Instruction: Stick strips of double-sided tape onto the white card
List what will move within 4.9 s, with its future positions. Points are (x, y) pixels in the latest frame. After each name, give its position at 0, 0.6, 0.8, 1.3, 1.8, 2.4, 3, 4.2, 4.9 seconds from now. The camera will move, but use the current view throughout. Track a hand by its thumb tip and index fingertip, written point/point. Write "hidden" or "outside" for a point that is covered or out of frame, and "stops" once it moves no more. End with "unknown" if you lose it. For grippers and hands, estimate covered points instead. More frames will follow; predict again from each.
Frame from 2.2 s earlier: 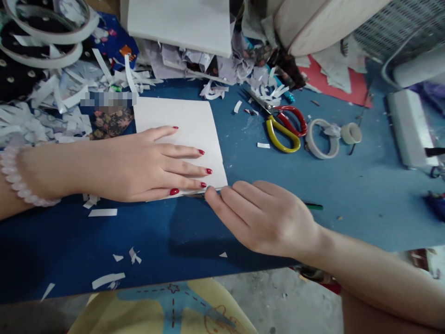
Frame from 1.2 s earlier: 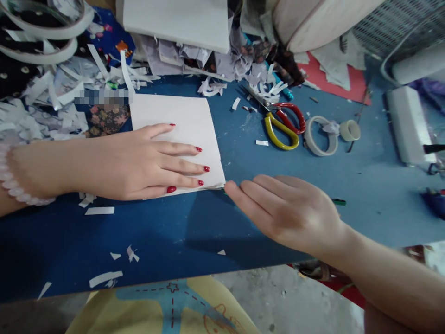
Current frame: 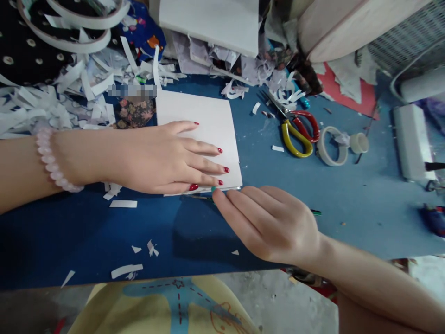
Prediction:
green craft knife: (252, 204) (262, 206) (263, 206) (268, 205) (276, 205) (236, 207) (236, 206) (257, 207) (267, 210)
left hand: (196, 185)/(219, 192) (196, 186)/(214, 190) (197, 185)/(216, 191) (198, 185)/(215, 189) (200, 184)/(219, 192) (197, 186)/(217, 188) (197, 187)/(220, 184) (198, 191)/(226, 179) (196, 190)/(223, 178)
right hand: (224, 203)/(211, 195) (226, 203)/(214, 194) (228, 203)/(217, 194) (235, 202)/(220, 192) (244, 202)/(229, 193) (203, 211)/(194, 200) (200, 207)/(193, 197) (221, 207)/(207, 196) (231, 211)/(214, 199)

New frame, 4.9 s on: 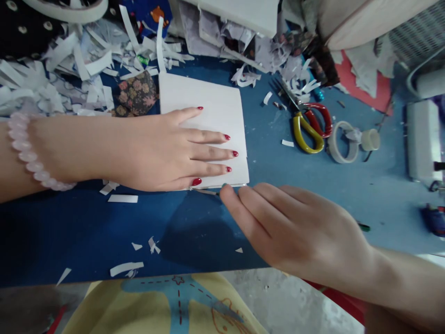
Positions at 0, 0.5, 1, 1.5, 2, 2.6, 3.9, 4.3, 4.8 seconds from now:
green craft knife: (280, 208) (286, 208) (309, 203) (281, 151) stops
thin white strip of double-sided tape: hidden hidden hidden hidden hidden (220, 183) (213, 189) (203, 199) (208, 222)
left hand: (202, 185)/(229, 173) (207, 183)/(224, 174) (197, 177)/(225, 172) (197, 179)/(225, 169) (202, 179)/(225, 165) (203, 179)/(225, 167) (201, 175)/(225, 165) (205, 175)/(222, 163) (199, 177)/(226, 166)
right hand: (239, 208)/(220, 195) (252, 206)/(231, 195) (283, 195)/(266, 192) (270, 157)/(263, 155) (258, 184)/(241, 185) (259, 184)/(244, 187) (258, 189)/(241, 192) (255, 215)/(239, 214) (265, 215)/(247, 215)

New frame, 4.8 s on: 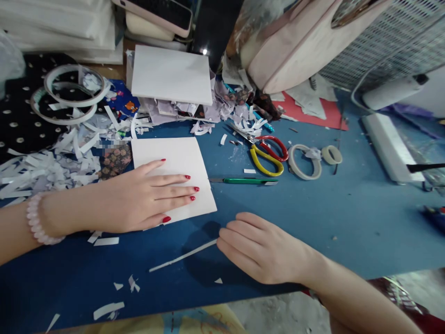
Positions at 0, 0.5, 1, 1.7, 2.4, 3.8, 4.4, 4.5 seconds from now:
thin white strip of double-sided tape: (184, 256) (189, 241) (192, 275) (161, 197) (172, 218) (175, 224) (170, 208) (170, 209)
left hand: (171, 216)/(195, 203) (167, 218)/(196, 209) (181, 220)/(195, 217) (172, 152)/(162, 170) (177, 174)/(167, 185) (180, 171)/(169, 197) (169, 157)/(160, 180) (171, 161)/(162, 182)
right hand: (225, 246)/(220, 245) (232, 231)/(222, 231) (227, 226)/(218, 227) (193, 201)/(181, 207) (180, 223)/(176, 222) (181, 247)/(166, 245) (183, 227)/(179, 229) (182, 228)/(179, 230)

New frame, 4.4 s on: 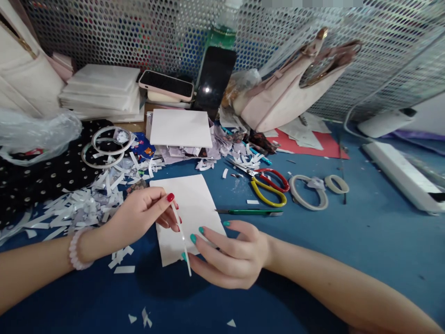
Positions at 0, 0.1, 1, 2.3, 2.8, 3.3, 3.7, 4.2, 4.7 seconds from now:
thin white strip of double-sided tape: (183, 238) (183, 239) (180, 226) (179, 224) (181, 226) (182, 228) stops
left hand: (182, 195)/(174, 213) (184, 198)/(176, 215) (183, 203)/(177, 220) (181, 208)/(176, 224) (181, 209)/(178, 227) (183, 216)/(177, 234) stops
right hand: (195, 257)/(191, 259) (194, 258)/(191, 261) (196, 247)/(183, 249) (194, 243)/(181, 245) (190, 248)/(181, 249) (189, 245)/(186, 251) (192, 242)/(188, 248) (192, 238)/(186, 245) (198, 241)/(189, 245)

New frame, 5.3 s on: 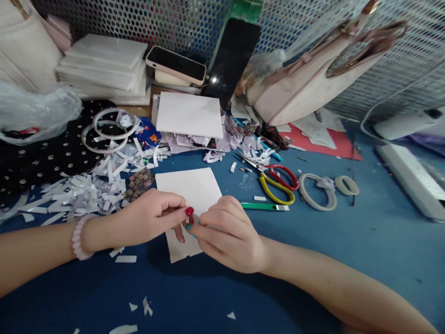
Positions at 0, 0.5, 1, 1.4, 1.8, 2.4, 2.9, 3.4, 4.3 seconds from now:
thin white strip of double-sided tape: (189, 222) (191, 218) (191, 215) (186, 215) (188, 215) (190, 221) (194, 210) (193, 208) (193, 219)
left hand: (191, 212)/(183, 231) (191, 212)/(186, 233) (199, 211)/(188, 230) (199, 206)/(183, 228) (196, 209)/(183, 227) (192, 213)/(182, 236) (199, 209)/(192, 233) (195, 234)/(202, 239) (193, 229)/(189, 237)
right hand: (199, 227)/(190, 233) (198, 222)/(191, 229) (198, 218)/(194, 226) (193, 227)/(193, 228) (197, 236)/(194, 230) (194, 225)/(199, 227) (198, 209)/(197, 214) (201, 209)/(203, 215) (198, 212)/(199, 215)

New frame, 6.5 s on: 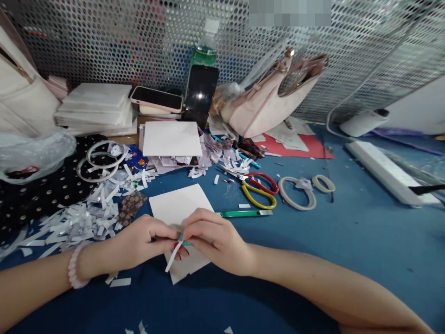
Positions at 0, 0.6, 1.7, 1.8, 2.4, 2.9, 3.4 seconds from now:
thin white strip of double-sided tape: (174, 256) (178, 235) (180, 241) (180, 241) hidden hidden hidden
left hand: (180, 244)/(184, 257) (175, 234)/(187, 252) (178, 244)/(179, 264) (178, 245)/(178, 263) (179, 256)/(176, 280) (175, 266)/(176, 288) (181, 268)/(186, 260)
right hand: (185, 235)/(181, 243) (189, 229)/(185, 235) (180, 238)/(185, 242) (180, 236)/(187, 242) (187, 252)/(179, 253) (178, 264)/(188, 261) (203, 216)/(207, 223)

